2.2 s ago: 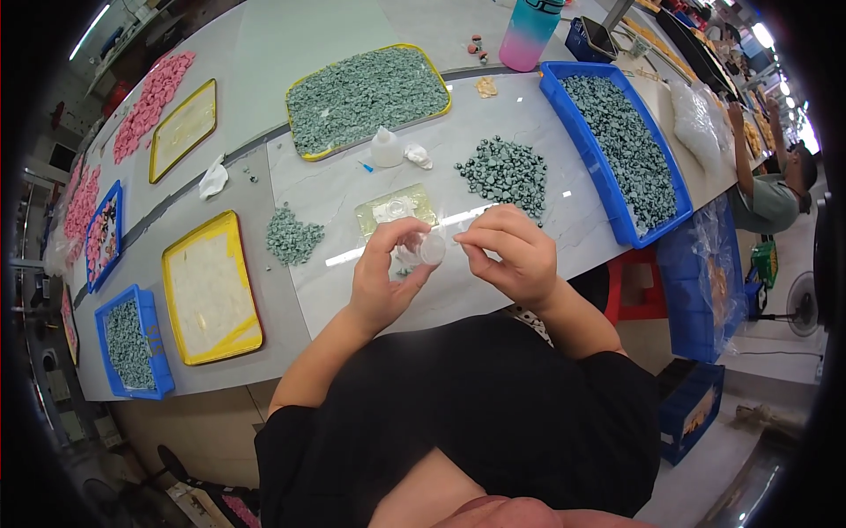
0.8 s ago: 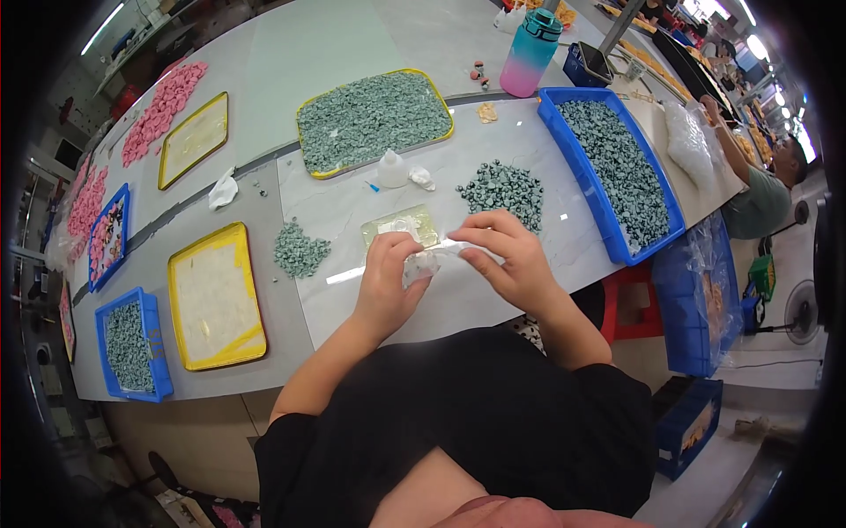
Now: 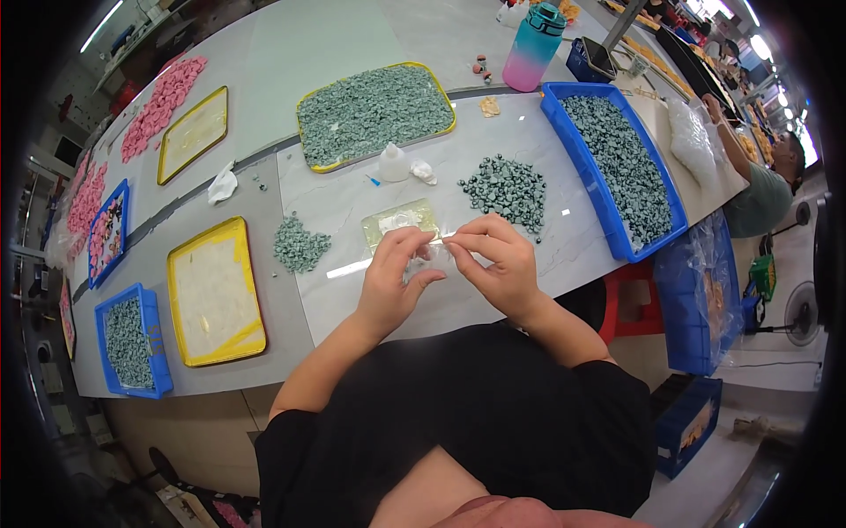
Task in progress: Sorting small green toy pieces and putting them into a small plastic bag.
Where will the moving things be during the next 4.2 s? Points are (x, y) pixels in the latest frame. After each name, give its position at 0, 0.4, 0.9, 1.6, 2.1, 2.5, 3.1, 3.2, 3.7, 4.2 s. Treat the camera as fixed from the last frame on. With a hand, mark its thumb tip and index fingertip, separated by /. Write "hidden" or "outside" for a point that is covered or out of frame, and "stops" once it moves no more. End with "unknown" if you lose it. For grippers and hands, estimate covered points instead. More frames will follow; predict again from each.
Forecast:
small clear plastic cup: (426, 256) (420, 255) (427, 261) hidden hidden (438, 278) (440, 262) (439, 271) (439, 254) (428, 249)
small crumpled white scrap: hidden (470, 233) (476, 235) (502, 250) (464, 278) hidden hidden hidden hidden hidden
left hand: (443, 273)/(433, 240) (431, 265)/(424, 240) (446, 275)/(433, 240) (474, 295)/(488, 266) (463, 293)/(463, 256) (300, 380)/(298, 376) (355, 298)/(359, 276) (397, 259)/(413, 246) (440, 255)/(434, 241) (439, 254)/(429, 235)
right hand: (455, 250)/(451, 240) (475, 232)/(469, 226) (490, 227)/(474, 227) (513, 231)/(494, 223) (485, 267)/(484, 247) (466, 274)/(459, 252) (445, 278)/(443, 244) (450, 281)/(447, 250) (464, 265)/(457, 237) (451, 258)/(444, 239)

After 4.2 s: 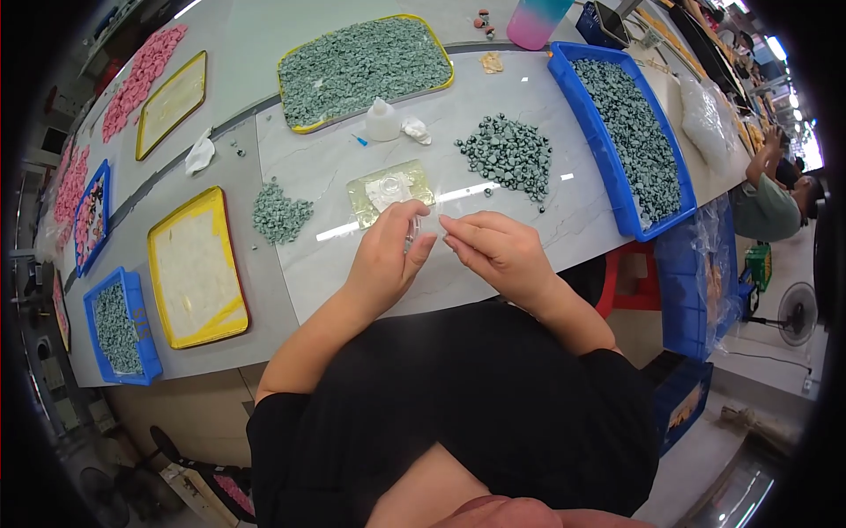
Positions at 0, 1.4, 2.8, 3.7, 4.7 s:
small clear plastic cup: (422, 230) hidden (433, 259) (452, 240) (455, 233)
left hand: (436, 237)/(423, 211) (424, 237)/(420, 241) (416, 240)/(445, 237) (444, 259)/(454, 223) (449, 253)/(450, 216)
right hand: (450, 241)/(442, 218) (463, 266)/(449, 252) (470, 260)/(463, 250) (467, 249)/(461, 215) (478, 235)/(474, 220)

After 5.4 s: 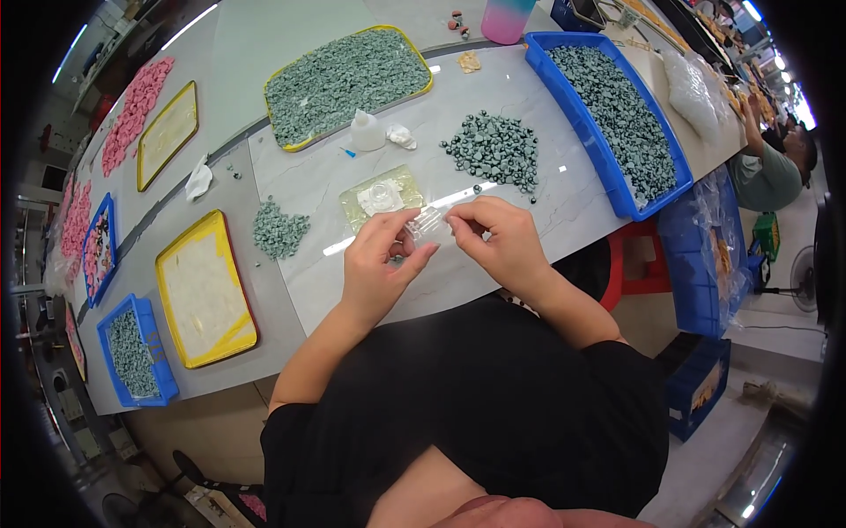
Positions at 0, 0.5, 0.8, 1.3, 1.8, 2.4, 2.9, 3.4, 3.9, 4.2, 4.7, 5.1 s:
small clear plastic cup: (426, 226) (427, 229) (430, 228) (426, 228) (434, 233) (436, 226) (437, 225) (438, 225) stops

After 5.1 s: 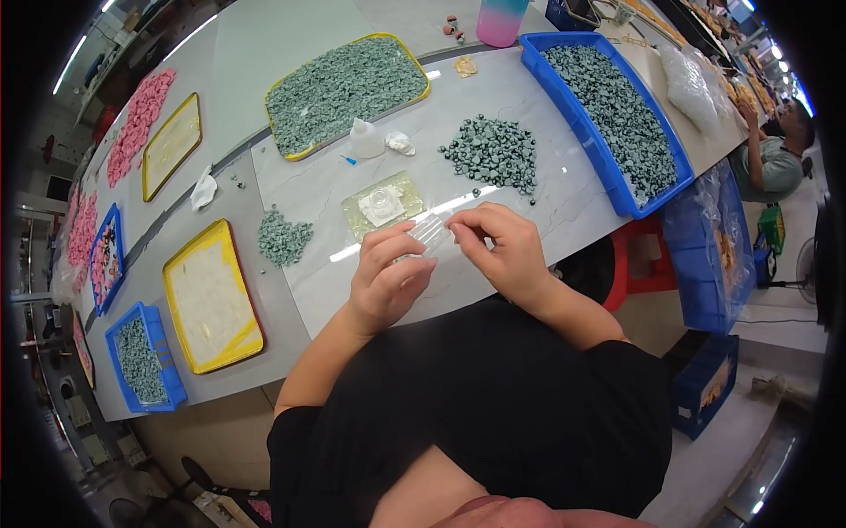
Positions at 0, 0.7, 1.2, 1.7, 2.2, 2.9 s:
small clear plastic cup: (431, 235) (439, 252) (419, 248) (398, 248) stops
left hand: (429, 263)/(428, 263) (435, 285)/(448, 298) (420, 265)/(431, 263) (373, 213)/(411, 232) (382, 222)/(419, 241) (386, 237)/(419, 236)
right hand: (455, 232)/(453, 220) (453, 241)/(451, 234) (462, 222)/(457, 213) (431, 253)/(420, 226) (417, 248)/(407, 227) (418, 252)/(403, 229)

